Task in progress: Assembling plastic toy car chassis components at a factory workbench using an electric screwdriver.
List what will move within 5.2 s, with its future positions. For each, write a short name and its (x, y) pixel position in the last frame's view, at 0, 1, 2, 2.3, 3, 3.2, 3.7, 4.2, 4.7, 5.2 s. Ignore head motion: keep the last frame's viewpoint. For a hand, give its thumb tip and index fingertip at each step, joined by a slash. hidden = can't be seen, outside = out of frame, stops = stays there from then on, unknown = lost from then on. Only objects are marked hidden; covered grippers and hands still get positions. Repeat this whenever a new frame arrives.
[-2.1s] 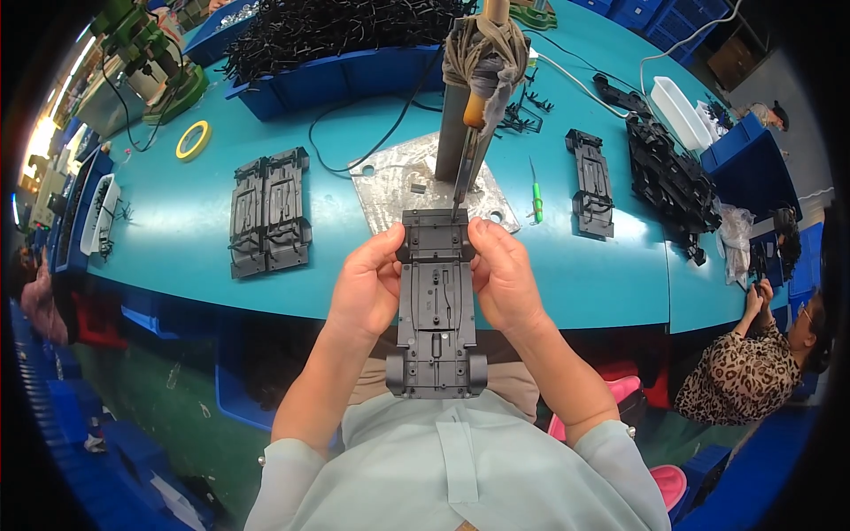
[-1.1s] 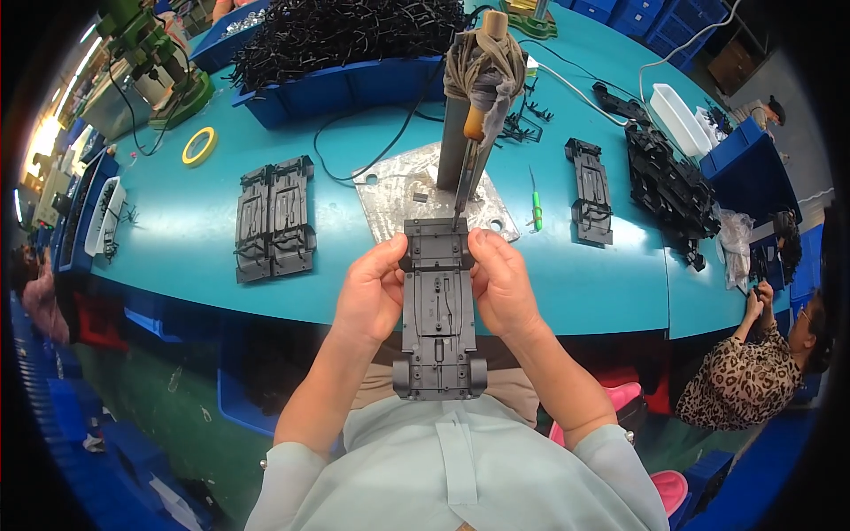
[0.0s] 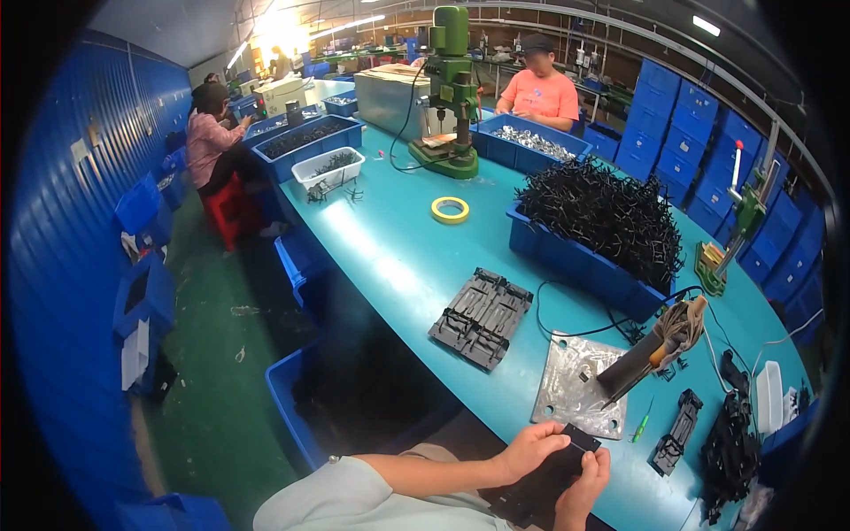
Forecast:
black plastic toy car chassis: (547, 475) (534, 485) (393, 265) (404, 263) stops
black plastic toy car chassis: (466, 309) (466, 309) (466, 309) (466, 309) (465, 309) (469, 308) (472, 329) (509, 361) (512, 389) (540, 427)
left hand: (567, 437)/(568, 442) (553, 462)/(555, 461) (431, 271)/(426, 253) (442, 272)/(443, 256) (454, 291)/(455, 288) (454, 291)/(455, 286) (451, 312)/(455, 308) (474, 361)/(469, 350) (453, 373)/(450, 356) (459, 419)/(470, 409)
right hand: (590, 453)/(584, 457) (577, 466)/(567, 470) (576, 460)/(571, 457) (573, 458)/(569, 455) (573, 456)/(569, 452) (573, 458)/(569, 454) (563, 453)/(557, 449) (503, 446)/(515, 423) (468, 432)/(499, 407) (497, 450)/(498, 426)

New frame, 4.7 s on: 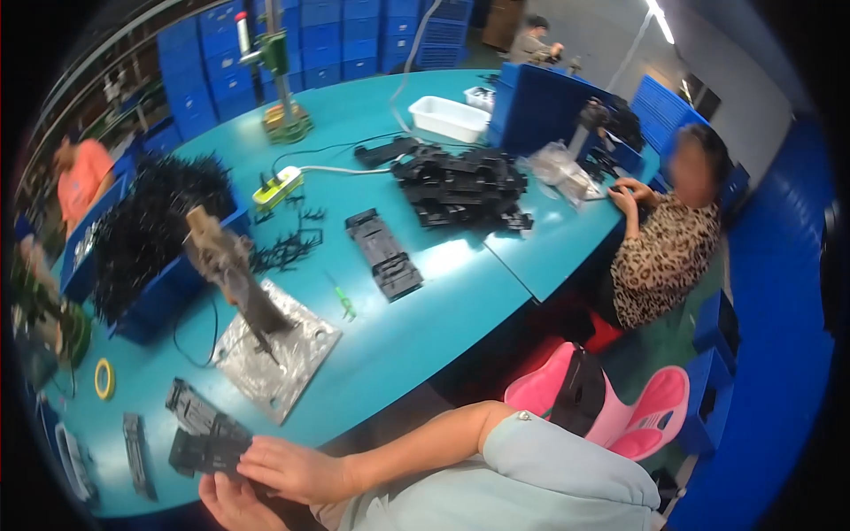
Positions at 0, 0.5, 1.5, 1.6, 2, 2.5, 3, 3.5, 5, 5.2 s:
black plastic toy car chassis: (219, 458) (237, 468) (334, 389) (345, 368) (393, 338) (368, 346) (341, 360) (323, 351) (307, 346) (307, 345)
left hand: (217, 479)/(206, 468) (249, 505)/(241, 492) (375, 458)/(349, 426) (374, 443)/(353, 412) (382, 397)/(387, 378) (346, 389)/(365, 380) (314, 393)/(339, 393) (283, 381)/(309, 385) (258, 363)/(285, 358) (258, 363)/(286, 356)
right hand: (275, 490)/(245, 466) (285, 487)/(264, 473) (412, 425)/(369, 397) (409, 413)/(373, 386) (434, 394)/(408, 366) (405, 393)/(383, 365) (368, 400)/(348, 383) (338, 404)/(324, 377) (311, 401)/(302, 371) (312, 401)/(302, 371)

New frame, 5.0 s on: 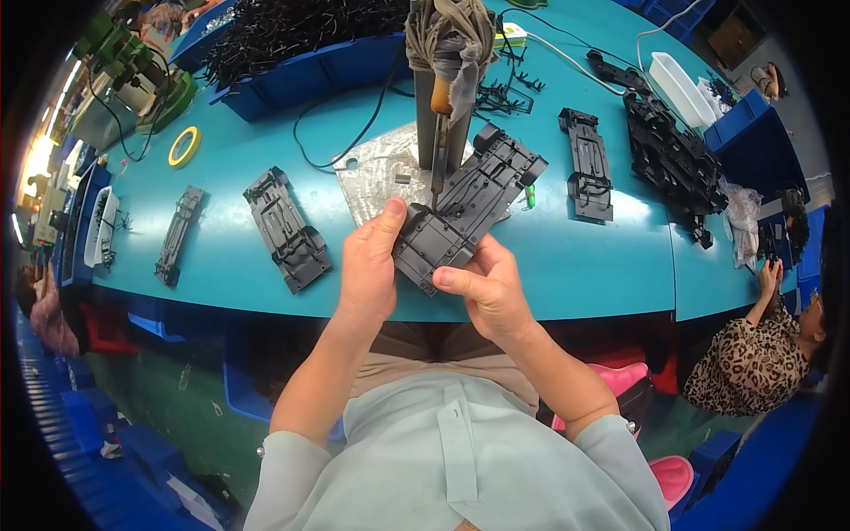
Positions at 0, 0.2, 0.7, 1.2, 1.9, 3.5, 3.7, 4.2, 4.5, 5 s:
left hand: (393, 197)/(427, 207) (393, 197)/(429, 205) (392, 195)/(428, 204) (391, 196)/(426, 206) (392, 192)/(426, 201) (396, 216)/(420, 235) (391, 206)/(418, 223) (380, 186)/(412, 197) stops
right hand: (438, 274)/(441, 232) (438, 274)/(441, 232) (435, 273)/(441, 234) (431, 274)/(438, 233) (431, 275)/(442, 227) (446, 290)/(455, 247) (438, 279)/(449, 236) (417, 266)/(439, 219) (412, 267)/(437, 220) (410, 264)/(436, 212)

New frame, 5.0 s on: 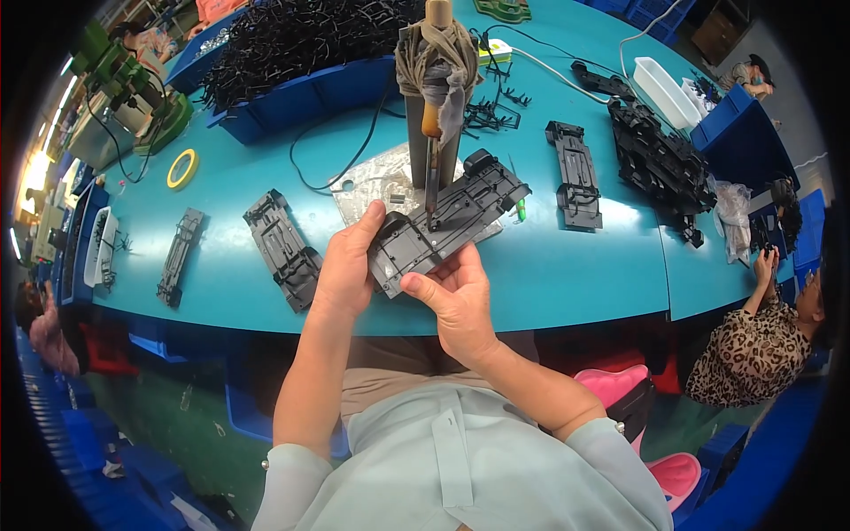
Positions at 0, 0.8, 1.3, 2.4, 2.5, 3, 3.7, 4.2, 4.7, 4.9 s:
left hand: (374, 203)/(403, 210) (376, 197)/(401, 207) (377, 197)/(401, 206) (376, 198)/(402, 209) (376, 197)/(402, 208) (383, 203)/(412, 215) (380, 192)/(405, 205) (379, 186)/(403, 198) stops
right hand: (407, 280)/(430, 229) (401, 275)/(427, 228) (398, 275)/(426, 228) (399, 275)/(427, 230) (399, 275)/(427, 230) (422, 277)/(444, 246) (408, 266)/(430, 246) (400, 256)/(428, 241) stops

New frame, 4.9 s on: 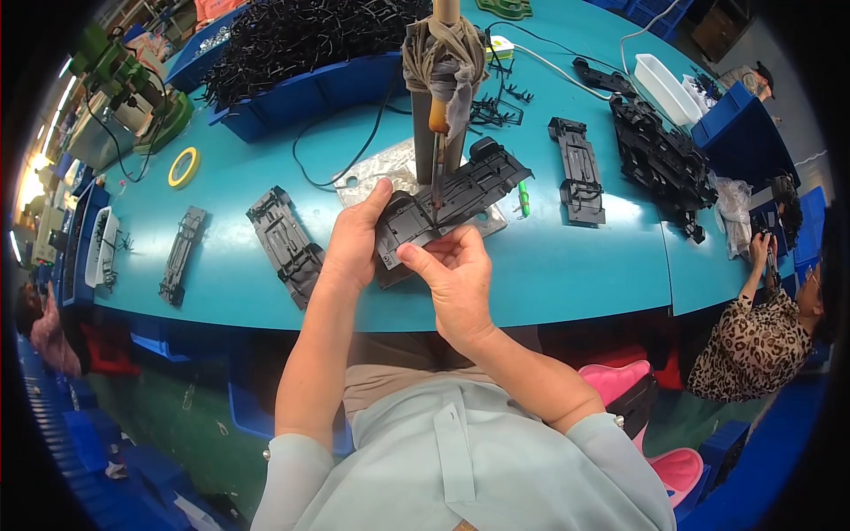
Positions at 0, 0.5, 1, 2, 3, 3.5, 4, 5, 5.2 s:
black plastic toy car chassis: (453, 202) (454, 201) (453, 202) (455, 203) (464, 244) (512, 337) (473, 358) (490, 364) (486, 357)
left hand: (384, 180)/(411, 192) (384, 180)/(413, 194) (386, 179)/(413, 197) (386, 180)/(413, 197) (395, 231)/(417, 251) (463, 298)/(469, 274) (459, 287)/(457, 269) (472, 301)/(463, 307) (471, 298)/(464, 303)
right hand: (406, 249)/(430, 234) (405, 250)/(430, 233) (404, 248)/(429, 231) (405, 251)/(431, 234) (435, 301)/(456, 284) (521, 317)/(529, 298) (509, 319)/(499, 318) (513, 302)/(522, 303) (508, 297)/(514, 298)

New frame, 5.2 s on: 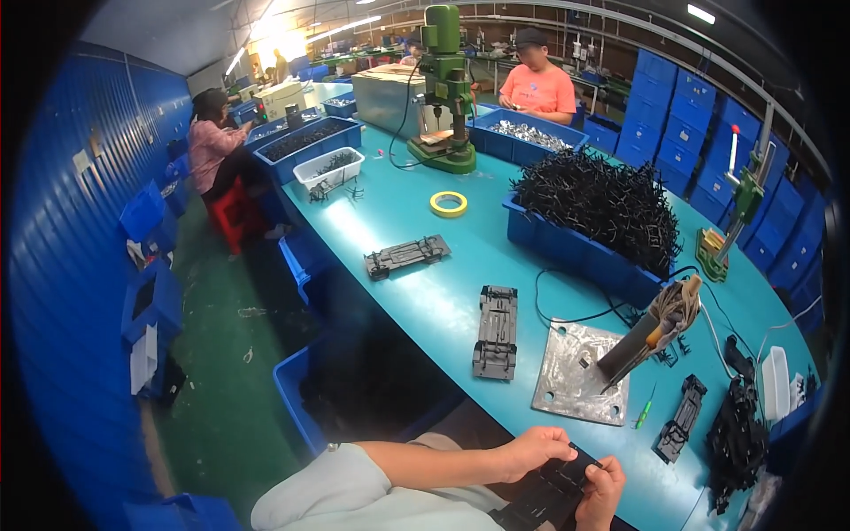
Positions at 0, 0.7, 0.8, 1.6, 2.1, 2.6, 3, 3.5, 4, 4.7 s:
black plastic toy car chassis: (546, 495) (544, 492) (544, 493) (551, 487) (548, 490) (550, 489) (566, 466) (558, 475) (552, 477) (558, 459)
left hand: (574, 451)/(567, 452) (569, 450)/(561, 449) (570, 451)/(563, 451) (551, 464)/(555, 441) (544, 465)/(553, 452) (553, 456)/(557, 445) (569, 439)/(566, 423) (562, 449)/(578, 424) (561, 442)/(569, 437) (570, 410)/(574, 413)
right hand: (591, 468)/(593, 470) (588, 465)/(593, 471) (590, 466)/(594, 472) (583, 464)/(586, 473) (578, 465)/(580, 475) (577, 465)/(580, 469) (553, 467)/(587, 446) (580, 464)/(582, 453) (592, 466)/(583, 454) (605, 436)/(591, 432)

